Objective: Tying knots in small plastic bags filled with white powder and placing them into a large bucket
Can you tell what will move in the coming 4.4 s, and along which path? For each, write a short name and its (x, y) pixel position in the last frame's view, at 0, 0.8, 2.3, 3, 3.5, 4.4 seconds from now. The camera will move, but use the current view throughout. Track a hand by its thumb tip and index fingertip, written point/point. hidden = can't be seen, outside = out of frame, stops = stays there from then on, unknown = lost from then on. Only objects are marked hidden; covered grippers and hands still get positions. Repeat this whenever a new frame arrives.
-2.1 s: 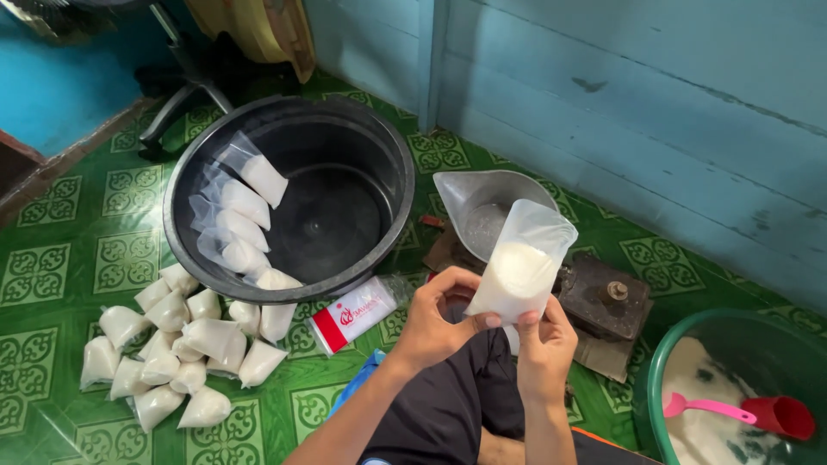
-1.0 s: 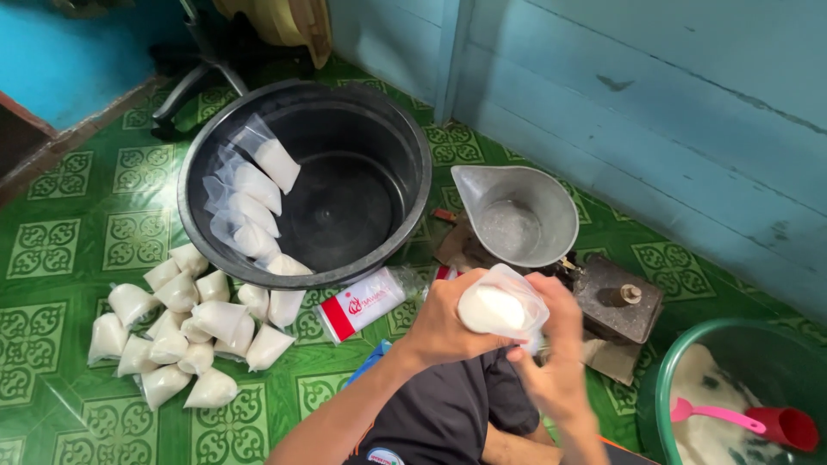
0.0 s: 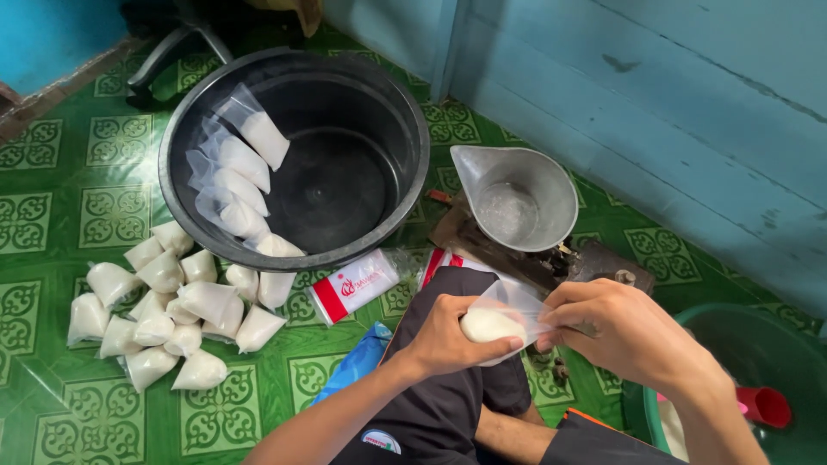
small plastic bag of white powder: (496, 323) (492, 324) (503, 301) (515, 329) (494, 337) (491, 336)
left hand: (510, 346)/(508, 319) (513, 341)/(511, 325) (523, 325)/(516, 290) (518, 389)/(509, 288) (507, 378)/(504, 339) (513, 368)/(506, 330)
right hand: (554, 344)/(547, 335) (500, 287)/(536, 320) (585, 368)/(521, 294) (494, 342)/(471, 312) (519, 294)/(493, 284) (497, 291)/(523, 315)

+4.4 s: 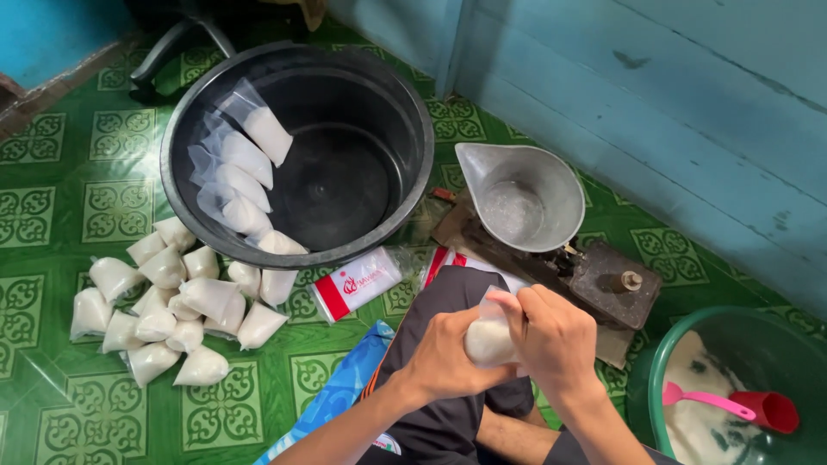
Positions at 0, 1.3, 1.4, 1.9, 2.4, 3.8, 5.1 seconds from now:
small plastic bag of white powder: (491, 336) (464, 306) (458, 298) (465, 285) stops
left hand: (513, 368)/(506, 330) (478, 323)/(468, 294) (471, 313)/(458, 285) (474, 300)/(465, 275) (474, 311)/(473, 282) (476, 315)/(477, 261) (454, 293)/(446, 277)
right hand: (497, 291)/(523, 315) (531, 308)/(529, 268) (540, 307)/(549, 280) (424, 366)/(464, 336) (465, 417)/(465, 390) (480, 282)/(480, 285) (485, 283)/(485, 284)

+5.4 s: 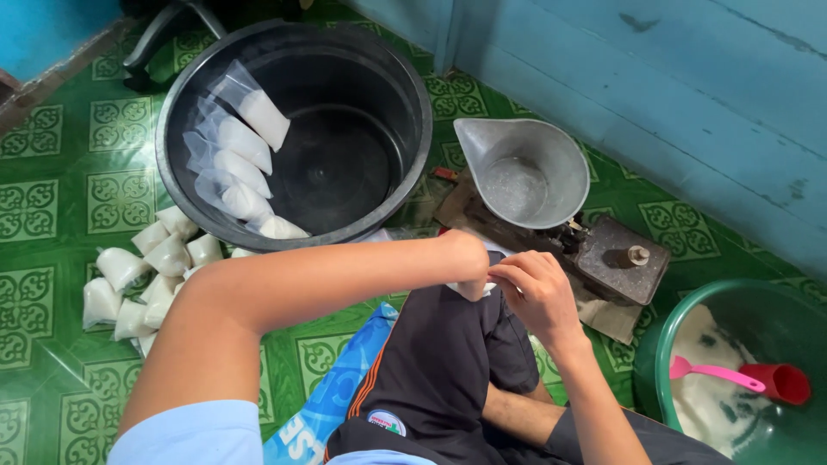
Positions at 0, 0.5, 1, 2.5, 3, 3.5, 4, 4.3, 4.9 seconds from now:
small plastic bag of white powder: (478, 288) (471, 286) (466, 274) (477, 281) (477, 280) (476, 289) (475, 291) (476, 293) (482, 289)
left hand: (462, 277)/(451, 262) (475, 283)/(461, 268) (434, 268)/(438, 251) (457, 273)/(456, 264) (461, 264)/(461, 264) (466, 271)/(463, 268) (463, 271)/(460, 268) (472, 267)/(466, 264) (475, 271)/(467, 268)
right hand: (489, 269)/(491, 271) (490, 267)/(490, 271) (491, 269)/(491, 270) (490, 272)/(494, 272) (497, 276)/(498, 274) (486, 285)/(493, 268) (489, 282)/(500, 276) (489, 287)/(500, 276) (496, 285)/(510, 279)

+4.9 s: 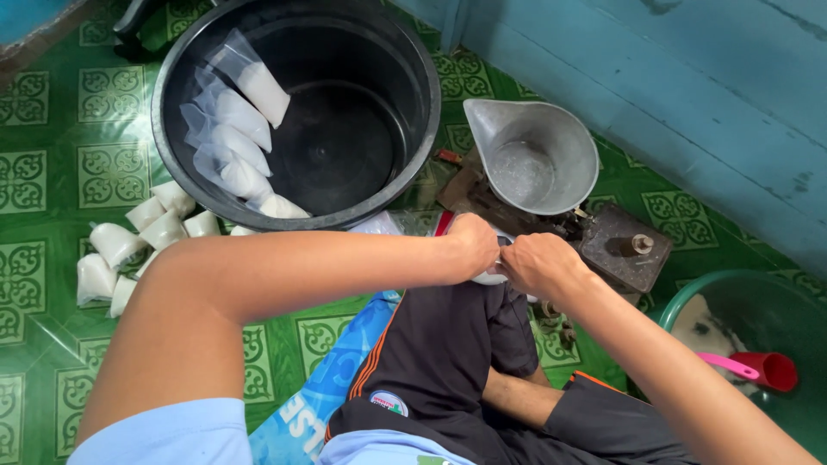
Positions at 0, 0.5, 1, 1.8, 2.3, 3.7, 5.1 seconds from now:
small plastic bag of white powder: (490, 271) (489, 273) (489, 274) (488, 280) (492, 299) (496, 301) (491, 288)
left hand: (483, 253)/(474, 250) (483, 251)/(476, 252) (482, 251)/(478, 255) (478, 260)/(474, 262) (485, 282)/(469, 285) (497, 284)/(476, 303) (473, 289)/(462, 283)
right hand: (505, 268)/(519, 263) (505, 268)/(519, 267) (502, 269)/(521, 270) (499, 274)/(519, 278) (514, 289)/(512, 281) (519, 284)/(539, 317) (512, 292)/(516, 297)

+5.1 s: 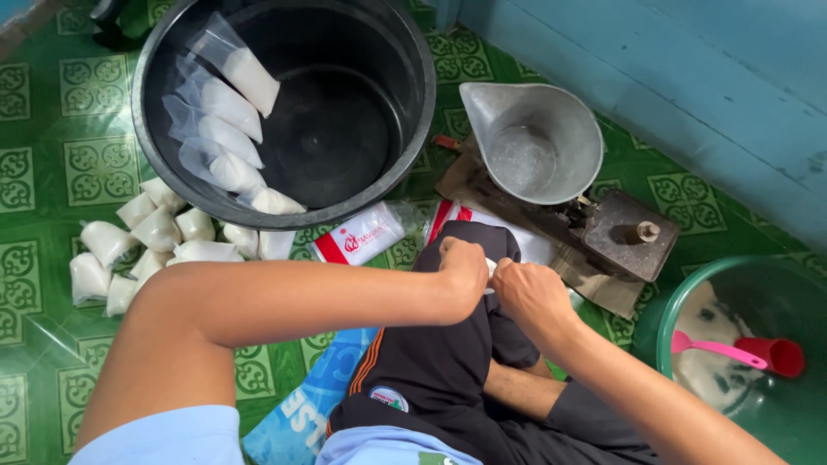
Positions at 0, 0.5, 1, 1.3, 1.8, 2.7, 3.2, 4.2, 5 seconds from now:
small plastic bag of white powder: (490, 275) (489, 280) (485, 279) (475, 289) (478, 286) (477, 286) (478, 289) (482, 289) (480, 301)
left hand: (472, 277)/(460, 271) (466, 276)/(460, 276) (468, 274)/(457, 275) (477, 284)/(456, 289) (483, 274)/(459, 291) (467, 281)/(456, 291) (460, 290)/(456, 285) (463, 277)/(456, 281) (478, 287)/(461, 302)
right hand: (511, 278)/(515, 283) (498, 283)/(515, 296) (495, 283)/(514, 290) (490, 277)/(513, 300) (497, 271)/(518, 299) (485, 278)/(495, 306) (481, 284)/(492, 306) (498, 290)/(511, 299) (498, 282)/(521, 316)

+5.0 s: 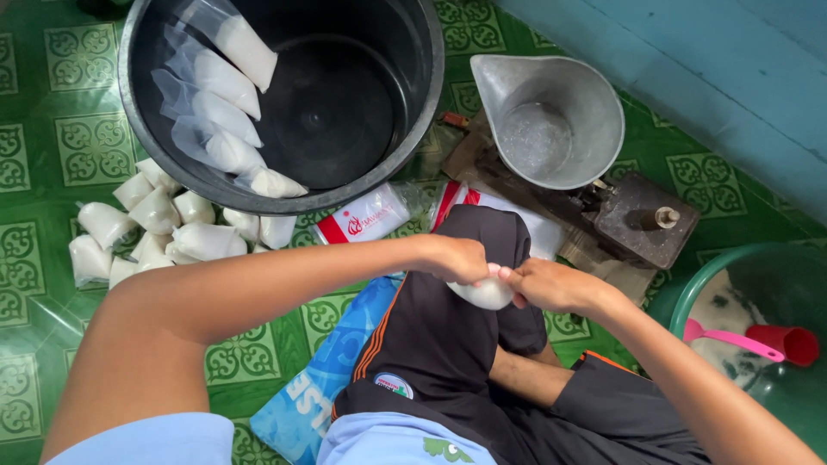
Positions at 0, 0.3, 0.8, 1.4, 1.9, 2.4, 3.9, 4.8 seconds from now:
small plastic bag of white powder: (486, 289) (487, 310) (493, 296) (520, 269) (621, 311) outside (557, 283) (658, 396)
left hand: (483, 275)/(465, 289) (480, 299)/(467, 309) (489, 298)/(477, 289) (512, 264)/(503, 259) (620, 239)/(623, 232) (754, 287)/(727, 308) (562, 254)/(537, 264) (599, 346)/(583, 341)
right hand: (505, 270)/(527, 306) (510, 299)/(521, 313) (506, 296)/(514, 310) (532, 276)/(530, 281) (595, 247)/(598, 245) (547, 330)/(535, 323) (602, 274)/(607, 290) (602, 338)/(613, 313)

